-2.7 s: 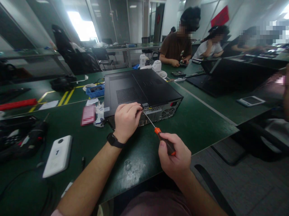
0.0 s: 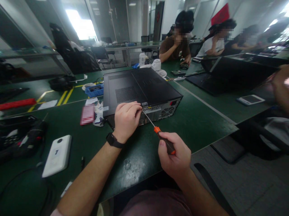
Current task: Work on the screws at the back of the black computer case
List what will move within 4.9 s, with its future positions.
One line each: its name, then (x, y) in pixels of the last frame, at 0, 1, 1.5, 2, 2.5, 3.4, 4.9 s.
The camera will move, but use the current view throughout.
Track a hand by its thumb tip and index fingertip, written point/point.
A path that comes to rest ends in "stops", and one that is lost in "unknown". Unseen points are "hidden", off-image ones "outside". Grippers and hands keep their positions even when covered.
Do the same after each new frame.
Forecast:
orange and black screwdriver: (158, 131) (169, 132) (156, 148) (152, 150) (151, 149) (150, 150) (147, 151)
left hand: (140, 109)/(142, 110) (141, 114)/(142, 116) (132, 148)/(134, 147) (129, 152)/(131, 150) (129, 152)/(131, 148) (128, 154)/(130, 149) (121, 156)/(124, 149)
right hand: (162, 141)/(160, 136) (176, 138)/(173, 133) (164, 151)/(157, 148) (161, 151)/(154, 149) (160, 151)/(153, 148) (158, 151)/(152, 149) (156, 153)/(150, 151)

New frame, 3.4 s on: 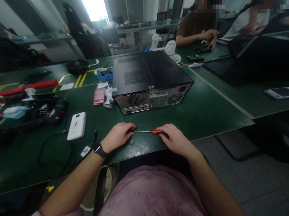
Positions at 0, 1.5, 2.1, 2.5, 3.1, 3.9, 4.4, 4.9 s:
black computer case: (149, 80) (149, 80) (149, 80) (149, 80) (149, 80) (149, 80) (147, 83) (149, 88)
left hand: (133, 133)/(135, 130) (127, 133)/(130, 129) (129, 131)/(130, 129) (129, 131)/(131, 130) (129, 131)/(131, 129) (116, 102)/(110, 96) unknown
right hand: (160, 134)/(155, 132) (158, 135)/(154, 133) (157, 134)/(152, 132) (156, 135)/(152, 133) (156, 134)/(152, 132) (188, 91)/(197, 85) (188, 76)/(182, 83) (198, 84)/(190, 87)

